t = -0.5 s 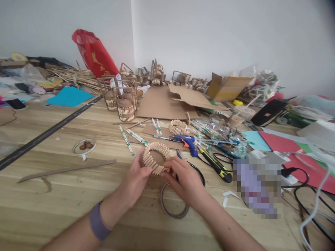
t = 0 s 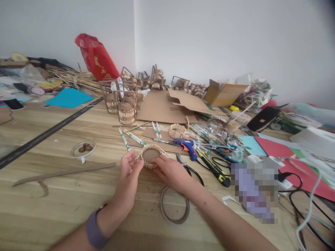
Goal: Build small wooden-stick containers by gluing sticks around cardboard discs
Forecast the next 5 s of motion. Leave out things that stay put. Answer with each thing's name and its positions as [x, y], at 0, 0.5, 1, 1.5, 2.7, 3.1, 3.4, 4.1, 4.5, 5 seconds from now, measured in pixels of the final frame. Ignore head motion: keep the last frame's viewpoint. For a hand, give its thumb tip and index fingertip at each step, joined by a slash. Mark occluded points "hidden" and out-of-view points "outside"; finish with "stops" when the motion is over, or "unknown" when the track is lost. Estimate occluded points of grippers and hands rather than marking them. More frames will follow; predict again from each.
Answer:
round wooden-stick container: [177, 131] [177, 131] [177, 131] [177, 131] [173, 190] [172, 197] [173, 196] [177, 191] [179, 185] [179, 185]
black scissors: [188, 169] [188, 169] [188, 169] [188, 169] [188, 169] [188, 169] [186, 171] [174, 150] stops
thin roll of white tape: [175, 204] [175, 204] [175, 204] [175, 204] [151, 198] [137, 194] stops
left hand: [140, 158]/[134, 151] [158, 175]/[158, 172] [159, 177]/[159, 174] [163, 185]/[165, 184] unknown
right hand: [157, 168]/[153, 164] [178, 133]/[178, 131] [185, 121]/[184, 124] [190, 132]/[189, 128] [183, 203]/[181, 208] [193, 190]/[189, 184] [190, 184]/[189, 176] [181, 158]/[178, 153] [211, 141]/[208, 142] [219, 137]/[218, 137]

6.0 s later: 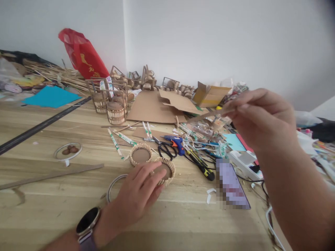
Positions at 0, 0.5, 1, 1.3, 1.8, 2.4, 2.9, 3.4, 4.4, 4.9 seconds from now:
round wooden-stick container: [164, 171] [162, 171] [162, 171] [162, 171] [162, 171] [162, 171] [160, 174] [164, 183] [165, 188] [171, 196]
narrow cardboard strip: [209, 115] [176, 180] [177, 207] [174, 188] [167, 184] [162, 183] [163, 190] [166, 204] [167, 207] hidden
left hand: [158, 184]/[165, 172] [146, 187]/[151, 191] unknown
right hand: [233, 108]/[237, 107] [204, 169]/[200, 174] [203, 189]/[201, 191] [196, 184]/[196, 182] [197, 175]/[194, 179] [180, 158]/[174, 159] [167, 161]/[162, 164] [173, 169]/[162, 171] [171, 176]/[154, 166] [170, 181]/[156, 175]

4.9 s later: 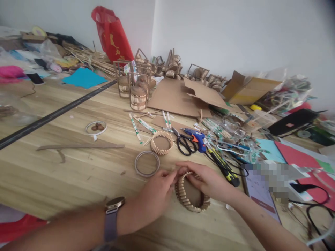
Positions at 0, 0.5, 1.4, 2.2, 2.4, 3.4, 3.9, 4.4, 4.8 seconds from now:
round wooden-stick container: [193, 192] [191, 194] [192, 197] [183, 181] [184, 180] [185, 174] [186, 175] [186, 173] [186, 169]
narrow cardboard strip: hidden hidden hidden [202, 191] [195, 200] hidden hidden hidden [186, 190]
left hand: [172, 185]/[182, 175] [172, 186]/[177, 187] [180, 178]/[183, 178] [168, 167]/[175, 163] [172, 167]/[181, 161] [173, 168]/[176, 166] [174, 169]/[175, 174] [182, 169]/[174, 176] [172, 171]/[169, 171]
right hand: [188, 175]/[173, 166] [188, 178]/[175, 170] [188, 180]/[173, 162] [214, 203]/[202, 193] [201, 215]/[188, 213] [180, 190]/[174, 190] [177, 182]/[175, 182] [178, 181]/[176, 180] [187, 190]/[189, 175]

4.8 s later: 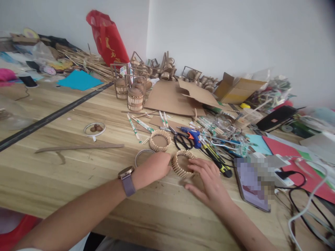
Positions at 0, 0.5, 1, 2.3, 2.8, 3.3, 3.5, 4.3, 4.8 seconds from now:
thin roll of white tape: [146, 160] [146, 160] [146, 160] [147, 160] [176, 162] [167, 168] [168, 184] [170, 177] [185, 169]
narrow cardboard strip: [184, 181] [197, 172] [177, 193] [199, 193] [164, 187] stops
left hand: [171, 166]/[168, 167] [167, 154]/[170, 157] [154, 180]/[151, 189] [144, 169]/[144, 175] [170, 160]/[162, 166] [164, 158]/[159, 170] [173, 178]/[164, 186] [166, 175]/[166, 176] [166, 173]/[169, 174]
right hand: [185, 182]/[187, 168] [204, 170]/[209, 159] [195, 201]/[203, 222] [165, 190]/[164, 196] [174, 178]/[166, 180] [185, 179]/[187, 159] [177, 188]/[170, 186] [180, 180]/[175, 177] [182, 192]/[175, 184]

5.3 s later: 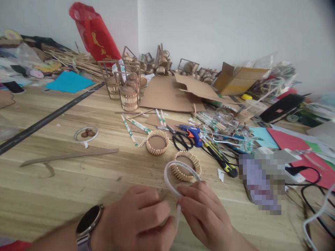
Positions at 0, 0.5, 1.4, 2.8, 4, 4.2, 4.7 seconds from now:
thin roll of white tape: [182, 181] [226, 187] [243, 238] [201, 229] [184, 224] [181, 221] [180, 221]
narrow cardboard strip: [162, 200] [162, 200] [188, 206] [167, 206] [146, 205] [142, 205] [139, 205]
left hand: [164, 219]/[175, 226] [156, 194]/[159, 200] [157, 220]/[160, 211] outside/[166, 209] outside/[161, 224] outside/[161, 223] outside/[155, 223]
right hand: [185, 202]/[177, 202] [225, 183]/[219, 188] [218, 209]/[228, 218] [178, 208]/[185, 209] [164, 201]/[165, 208] [160, 200]/[160, 206] [158, 199]/[156, 206]

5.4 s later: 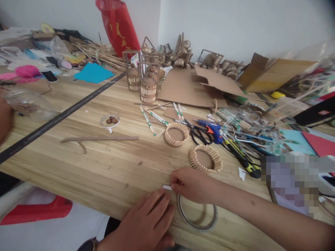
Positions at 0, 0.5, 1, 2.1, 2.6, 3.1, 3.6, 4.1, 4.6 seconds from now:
thin roll of white tape: [197, 208] [198, 208] [198, 207] [217, 213] [218, 216] [218, 216] [210, 214] [218, 215] [229, 218]
narrow cardboard strip: [162, 187] [170, 189] [172, 189] [183, 192] [183, 192] [183, 192] [180, 191] [185, 192] [187, 193]
left hand: [172, 240]/[172, 206] [174, 240]/[172, 206] [177, 244]/[170, 207] outside/[173, 192] outside/[174, 192] outside/[175, 192] [188, 223]/[178, 193] [184, 213]/[180, 194] [189, 225]/[191, 198]
right hand: [175, 186]/[173, 191] [175, 186]/[174, 191] [176, 181]/[182, 196] [193, 191]/[200, 199] [194, 191]/[200, 199] [194, 191]/[197, 197] [187, 190]/[189, 197] [195, 191]/[204, 204] [201, 194]/[208, 199]

